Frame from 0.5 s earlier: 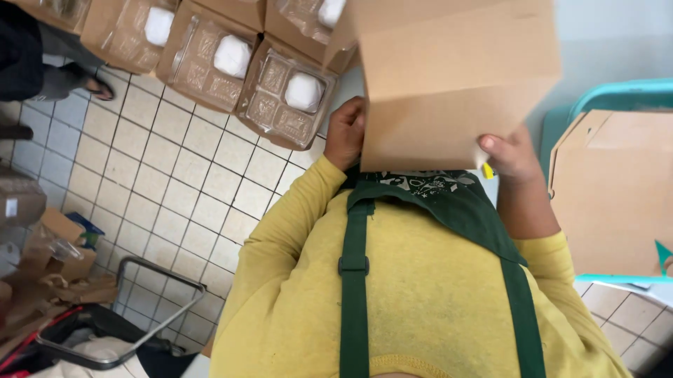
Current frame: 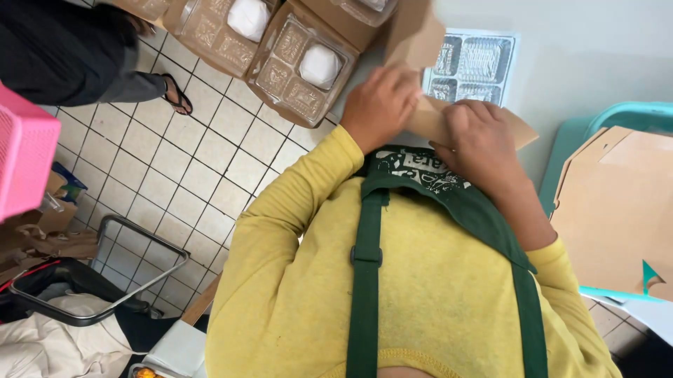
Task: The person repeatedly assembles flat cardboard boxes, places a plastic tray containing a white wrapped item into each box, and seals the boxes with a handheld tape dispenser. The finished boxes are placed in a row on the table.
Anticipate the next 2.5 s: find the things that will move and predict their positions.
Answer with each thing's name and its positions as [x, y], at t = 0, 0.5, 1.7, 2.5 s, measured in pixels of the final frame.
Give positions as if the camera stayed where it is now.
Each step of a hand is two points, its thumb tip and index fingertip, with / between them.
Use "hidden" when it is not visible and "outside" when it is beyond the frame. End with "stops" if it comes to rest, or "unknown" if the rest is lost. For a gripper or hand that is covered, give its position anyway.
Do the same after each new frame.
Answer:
left hand: [417, 101]/[417, 83] [409, 97]/[396, 70] [416, 98]/[403, 99] [419, 100]/[410, 101]
right hand: [441, 143]/[450, 110] [446, 148]/[449, 115] [429, 136]/[430, 138] [440, 134]/[442, 125]

